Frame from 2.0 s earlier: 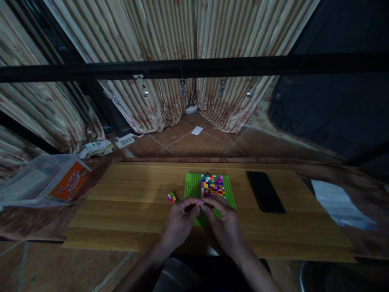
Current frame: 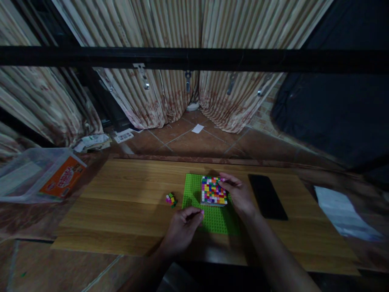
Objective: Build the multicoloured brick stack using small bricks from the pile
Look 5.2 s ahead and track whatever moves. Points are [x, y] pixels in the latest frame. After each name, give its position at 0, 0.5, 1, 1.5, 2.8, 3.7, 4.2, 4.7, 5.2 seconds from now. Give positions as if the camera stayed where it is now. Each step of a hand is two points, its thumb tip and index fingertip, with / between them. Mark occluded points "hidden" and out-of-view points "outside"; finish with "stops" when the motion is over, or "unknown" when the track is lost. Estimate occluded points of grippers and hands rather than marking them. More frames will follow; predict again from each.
pale pink brick: [202, 213] [207, 209] [213, 213] [227, 189] [222, 178] hidden hidden hidden hidden
yellow brick: hidden [208, 214] [211, 212] [214, 210] [203, 207] [212, 213] [227, 183] [223, 185] hidden
left hand: [204, 214]/[206, 220] [211, 213]/[209, 218] [215, 218]/[217, 221] [217, 210]/[215, 212] [205, 208]/[206, 210] [217, 214]/[217, 212] [181, 203]/[180, 200] [170, 199]/[170, 197] [166, 198]/[165, 193]
right hand: [218, 181]/[220, 175] [215, 204]/[209, 201] [218, 217]/[210, 212] [229, 192]/[223, 191] [220, 178]/[220, 178] [217, 218]/[210, 213] [228, 184]/[226, 185] [223, 184]/[223, 186] [223, 178]/[224, 179]

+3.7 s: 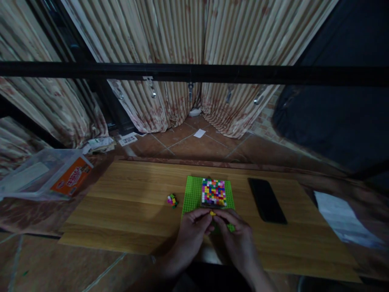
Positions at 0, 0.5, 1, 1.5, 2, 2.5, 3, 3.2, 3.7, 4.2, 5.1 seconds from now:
yellow brick: [211, 213] [226, 185] [223, 187] hidden hidden hidden hidden hidden hidden hidden hidden
yellow brick: hidden hidden hidden [174, 202] [174, 202] [174, 202] [177, 202] [177, 202] [220, 199] hidden hidden
left hand: [216, 214]/[216, 213] [181, 203]/[181, 201] [171, 199]/[171, 198] [167, 199]/[167, 194] [175, 212]/[176, 193] [171, 212]/[174, 194] [169, 213]/[175, 197] [169, 214]/[173, 197] [182, 206]/[185, 194] [207, 188]/[211, 181] [215, 185]/[218, 179]
right hand: [216, 218]/[209, 214] [228, 186]/[226, 187] [222, 186]/[223, 189] [223, 180]/[223, 182] [221, 182]/[222, 183] [184, 204]/[179, 201] [177, 203]/[174, 203] [176, 203]/[175, 203] [221, 202]/[217, 196] [225, 188]/[214, 184] [222, 183]/[221, 181]

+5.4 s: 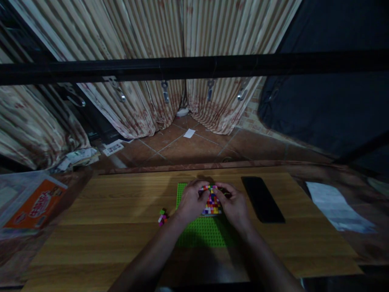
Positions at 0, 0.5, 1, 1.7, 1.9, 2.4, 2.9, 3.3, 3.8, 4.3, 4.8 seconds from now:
orange brick: hidden hidden hidden [170, 221] [178, 220] [186, 208] [183, 209] [181, 210] [184, 207] [197, 221] [205, 201]
left hand: [207, 191]/[212, 186] [212, 189]/[213, 186] [153, 218]/[159, 210] [170, 225]/[178, 222] [178, 223]/[186, 220] [186, 212]/[192, 211] [182, 212]/[187, 213] [180, 212]/[186, 213] [184, 210]/[189, 209] [200, 223]/[208, 224] [189, 218]/[195, 210]
right hand: [214, 189]/[214, 186] [214, 189]/[213, 187] [188, 223]/[180, 221] [175, 221]/[168, 224] [183, 221]/[176, 220] [215, 197]/[205, 196] [212, 192]/[208, 198] [211, 190]/[208, 196] [213, 198]/[205, 194] [203, 226]/[197, 222] [207, 201]/[205, 203]

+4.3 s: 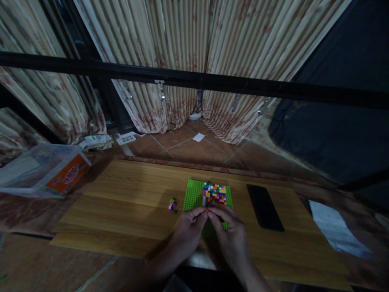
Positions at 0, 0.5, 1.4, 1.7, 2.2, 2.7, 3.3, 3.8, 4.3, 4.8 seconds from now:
orange brick: [207, 210] [215, 196] hidden hidden hidden hidden hidden hidden hidden hidden
left hand: [209, 212]/[215, 215] [199, 207]/[204, 203] [168, 202]/[173, 201] [172, 205]/[175, 203] [176, 201]/[180, 200] [204, 193]/[207, 189] [214, 190]/[212, 191] [211, 191]/[212, 191] [208, 194]/[214, 190] [206, 199]/[213, 191]
right hand: [212, 214]/[207, 211] [217, 196]/[214, 198] [220, 194]/[215, 191] [223, 200]/[214, 191] [227, 199]/[222, 193] [231, 203]/[225, 200] [234, 203]/[228, 199] [228, 196]/[221, 190] [224, 200]/[213, 189] [224, 202]/[213, 188]

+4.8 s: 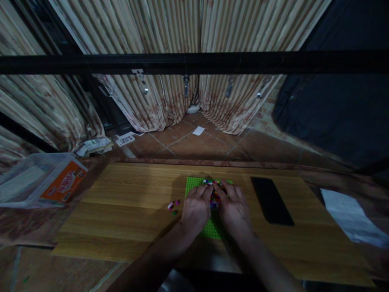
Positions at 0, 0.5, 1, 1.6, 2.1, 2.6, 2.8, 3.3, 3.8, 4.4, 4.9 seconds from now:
magenta brick: [177, 203] [177, 203] [188, 199] [205, 194] hidden hidden hidden hidden hidden hidden hidden
dark green brick: [176, 213] [176, 213] [176, 213] [176, 213] [176, 213] [176, 213] [176, 213] [176, 213] [183, 208] [194, 201] hidden
left hand: [207, 197]/[214, 187] [197, 203]/[203, 187] [165, 213]/[170, 201] [166, 208]/[171, 201] [183, 203]/[190, 194] [202, 196]/[209, 189] [202, 196]/[210, 188] [196, 197]/[206, 189] [158, 212]/[167, 202] [176, 212]/[184, 201] [200, 200]/[209, 188]
right hand: [226, 199]/[214, 185] [223, 197]/[215, 184] [180, 202]/[175, 208] [205, 192]/[201, 192] [214, 187]/[210, 187] [214, 185]/[206, 182] [215, 186]/[209, 188] [218, 192]/[208, 190] [182, 218]/[176, 221] [197, 201]/[191, 201] [209, 187]/[205, 189]

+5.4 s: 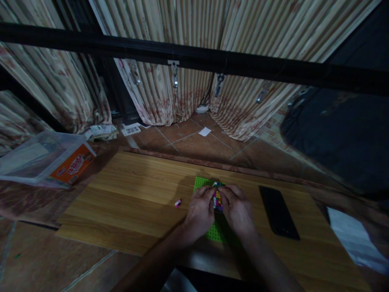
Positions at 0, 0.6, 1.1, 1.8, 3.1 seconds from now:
light pink brick: [177, 204] [177, 204] [177, 204] hidden [188, 205]
left hand: [210, 200]/[220, 190] [199, 201]/[209, 190] [166, 206]/[176, 195] [177, 204]/[181, 201] [186, 204]/[193, 203]
right hand: [223, 192]/[216, 192] [223, 193]/[215, 193] [186, 210]/[179, 211] [206, 195]/[202, 195] [219, 200]/[214, 191]

